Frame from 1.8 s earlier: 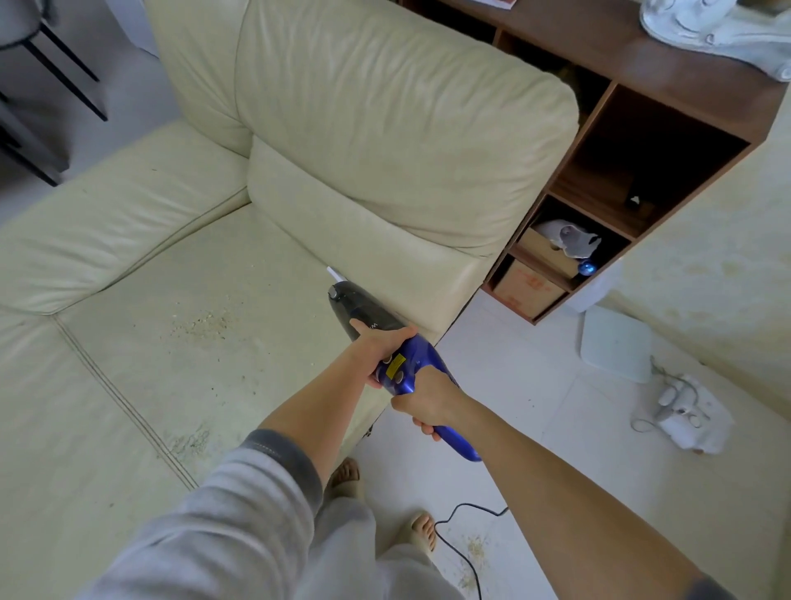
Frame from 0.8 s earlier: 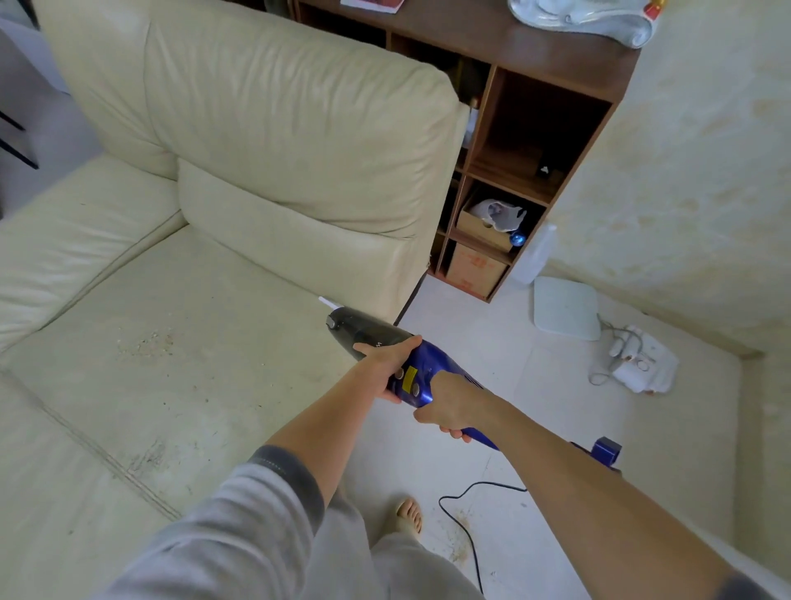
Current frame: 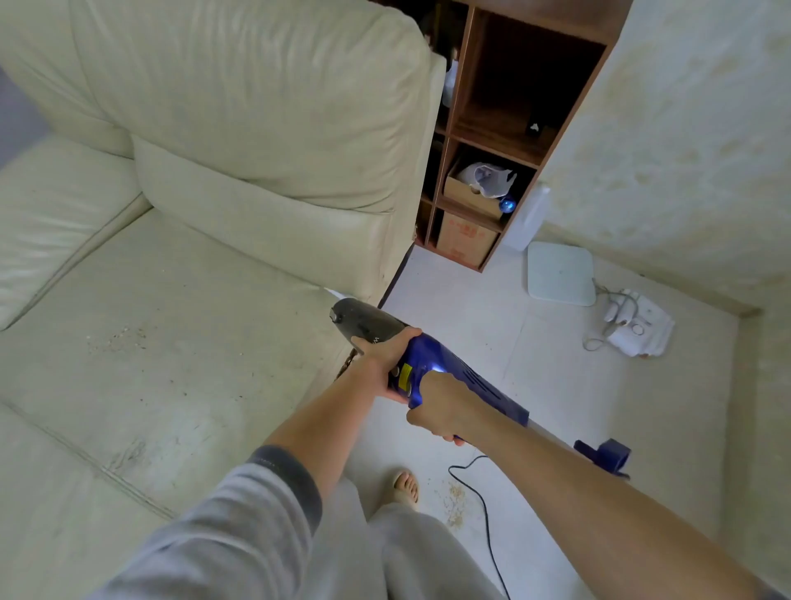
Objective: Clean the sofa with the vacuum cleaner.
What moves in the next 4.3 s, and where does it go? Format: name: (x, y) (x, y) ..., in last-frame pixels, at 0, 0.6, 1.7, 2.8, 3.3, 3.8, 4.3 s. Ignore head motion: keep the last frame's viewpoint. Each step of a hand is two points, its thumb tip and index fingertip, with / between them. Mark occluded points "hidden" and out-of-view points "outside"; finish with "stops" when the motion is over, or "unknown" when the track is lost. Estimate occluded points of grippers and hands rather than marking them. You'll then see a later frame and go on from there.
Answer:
blue corded stick vacuum cleaner: (423, 360) (383, 364) (329, 346) (293, 326) (287, 321) (268, 306) (270, 311)
left hand: (435, 337)/(386, 341) (388, 334)/(340, 339) (331, 315)/(292, 329) (297, 296)/(261, 309) (292, 289)/(256, 303) (270, 279)/(249, 293) (266, 282)/(247, 300)
right hand: (416, 412)/(428, 415) (365, 414)/(372, 423) (311, 405)/(317, 405) (271, 376)/(282, 374) (267, 366)/(265, 366) (242, 355)/(247, 354) (237, 360)/(260, 356)

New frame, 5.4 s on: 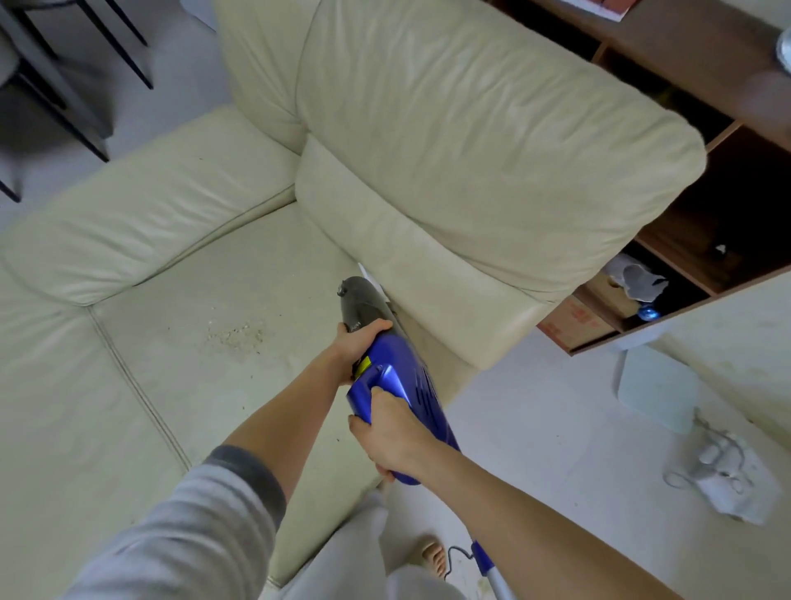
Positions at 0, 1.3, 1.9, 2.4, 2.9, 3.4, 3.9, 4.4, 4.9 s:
blue corded stick vacuum cleaner: (388, 358) (380, 335) (395, 348) (373, 329) (346, 287) (357, 301) (360, 317) (335, 257) (332, 270)
left hand: (393, 323)/(362, 329) (400, 303)/(349, 301) (415, 313)/(362, 311) (386, 296)/(344, 296) (357, 257)/(325, 264) (375, 267)/(331, 274) (371, 281)/(335, 285) (340, 230)/(313, 239) (335, 245)/(311, 254)
right hand: (354, 414)/(367, 418) (349, 382)/(354, 385) (370, 404)/(376, 405) (343, 375)/(354, 379) (313, 320)/(321, 326) (326, 342)/(335, 346) (334, 365)/(343, 367) (306, 290)/(316, 294) (301, 305)/(312, 306)

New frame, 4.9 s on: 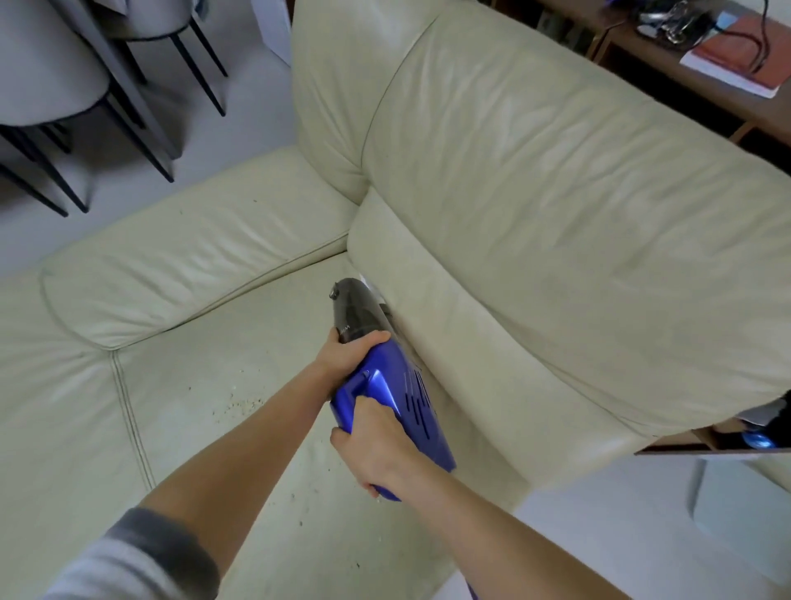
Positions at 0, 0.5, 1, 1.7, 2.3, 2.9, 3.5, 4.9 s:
blue corded stick vacuum cleaner: (382, 370) (392, 375) (431, 445) (447, 450) (445, 450) (491, 593) (471, 493) (501, 567)
left hand: (388, 334)/(357, 333) (411, 339)/(351, 316) (452, 406)/(376, 367) (467, 408)/(387, 369) (460, 409)/(397, 383) (501, 532)/(421, 472) (487, 452)/(424, 412) (530, 526)/(454, 464)
right hand: (341, 425)/(354, 429) (356, 418)/(374, 432) (389, 503)/(417, 534) (415, 505)/(441, 530) (408, 510)/(433, 540) outside (429, 556)/(450, 591) outside

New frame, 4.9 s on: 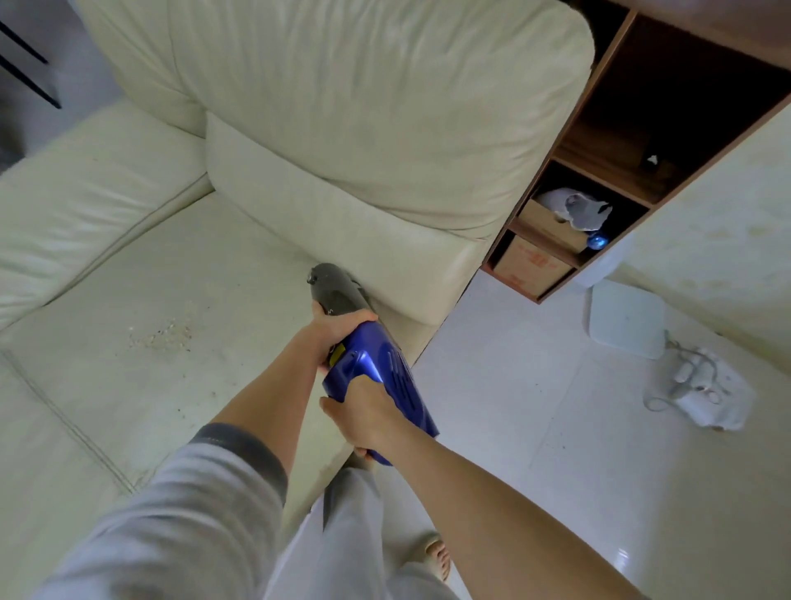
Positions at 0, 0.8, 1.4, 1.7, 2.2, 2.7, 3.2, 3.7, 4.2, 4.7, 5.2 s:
blue corded stick vacuum cleaner: (366, 350) (467, 449) (452, 413) (471, 427) (507, 477) (477, 437) (431, 406) (360, 342) (363, 359) (385, 380) (353, 383)
left hand: (383, 316)/(330, 307) (489, 416)/(413, 393) (468, 372)/(402, 358) (478, 382)/(435, 391) (512, 424)/(493, 444) (490, 388)/(456, 407) (429, 352)/(419, 374) (364, 292)/(361, 316) (358, 368)/(362, 374) (384, 379)/(375, 394) (351, 389)/(341, 400)
right hand: (329, 397)/(349, 420) (443, 550)/(461, 565) (424, 467)/(448, 491) (444, 491)/(482, 526) (481, 573)/outside (450, 517)/(482, 542) (418, 486)/(420, 479) (339, 411)/(334, 404) (350, 442)/(359, 434) (435, 529)/(453, 512) (425, 520)/(416, 488)

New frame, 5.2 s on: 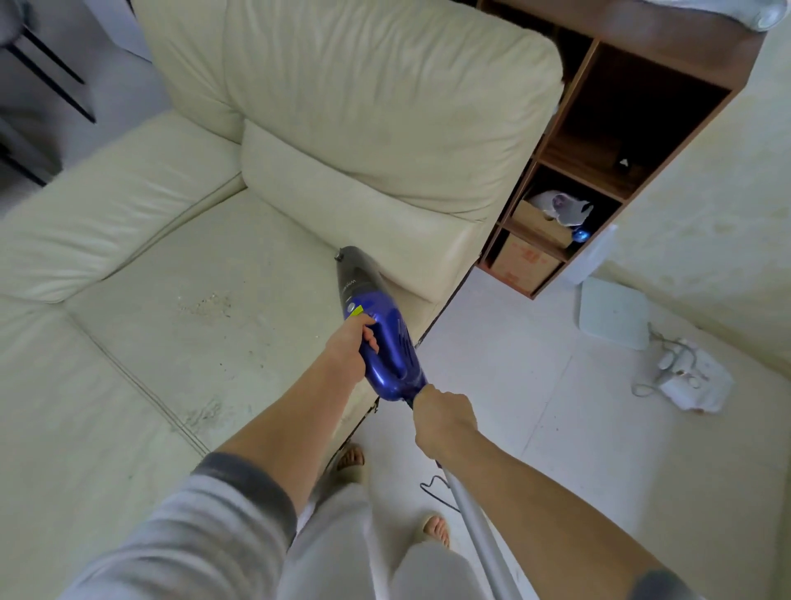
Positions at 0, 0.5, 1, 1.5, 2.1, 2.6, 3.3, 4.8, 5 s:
blue corded stick vacuum cleaner: (378, 317) (377, 319) (325, 262) (285, 226) (257, 214) (296, 237) (331, 275) (315, 237) (335, 253)
left hand: (375, 325)/(370, 328) (375, 335)/(365, 335) (320, 278)/(308, 276) (281, 242)/(269, 239) (253, 229)/(244, 225) (297, 251)/(292, 261) (332, 287)/(328, 299) (321, 247)/(318, 256) (338, 259)/(334, 269)
right hand: (436, 418)/(427, 399) (451, 407)/(437, 392) (388, 339)/(376, 334) (353, 294)/(341, 296) (321, 278)/(311, 281) (373, 300)/(368, 304) (412, 345)/(403, 346) (381, 312)/(378, 313) (403, 330)/(399, 330)

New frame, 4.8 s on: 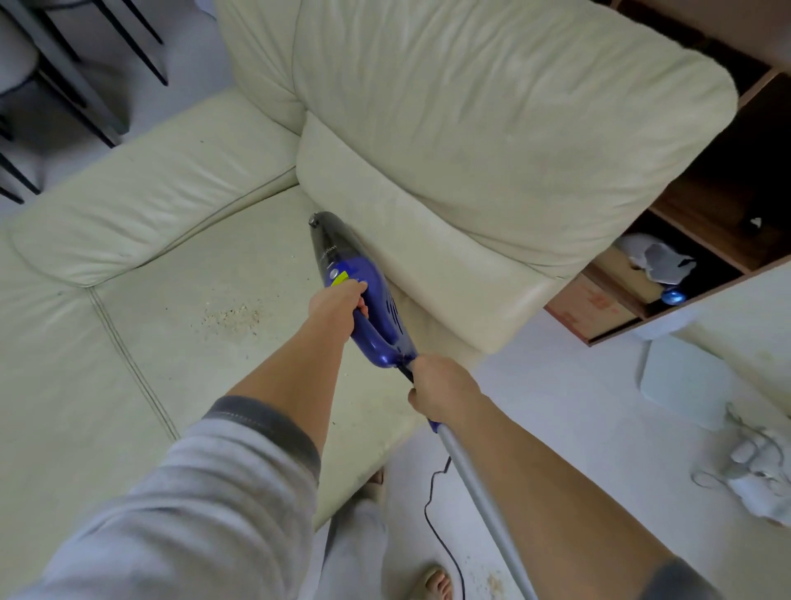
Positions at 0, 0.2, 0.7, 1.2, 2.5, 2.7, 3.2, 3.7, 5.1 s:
blue corded stick vacuum cleaner: (361, 280) (381, 307) (452, 403) (548, 556) hidden hidden hidden hidden outside
left hand: (366, 288)/(361, 301) (383, 308)/(377, 324) (444, 396)/(443, 421) (534, 536)/(537, 573) unknown
right hand: (425, 386)/(421, 387) (449, 419)/(444, 418) (555, 555)/(558, 557) outside outside unknown

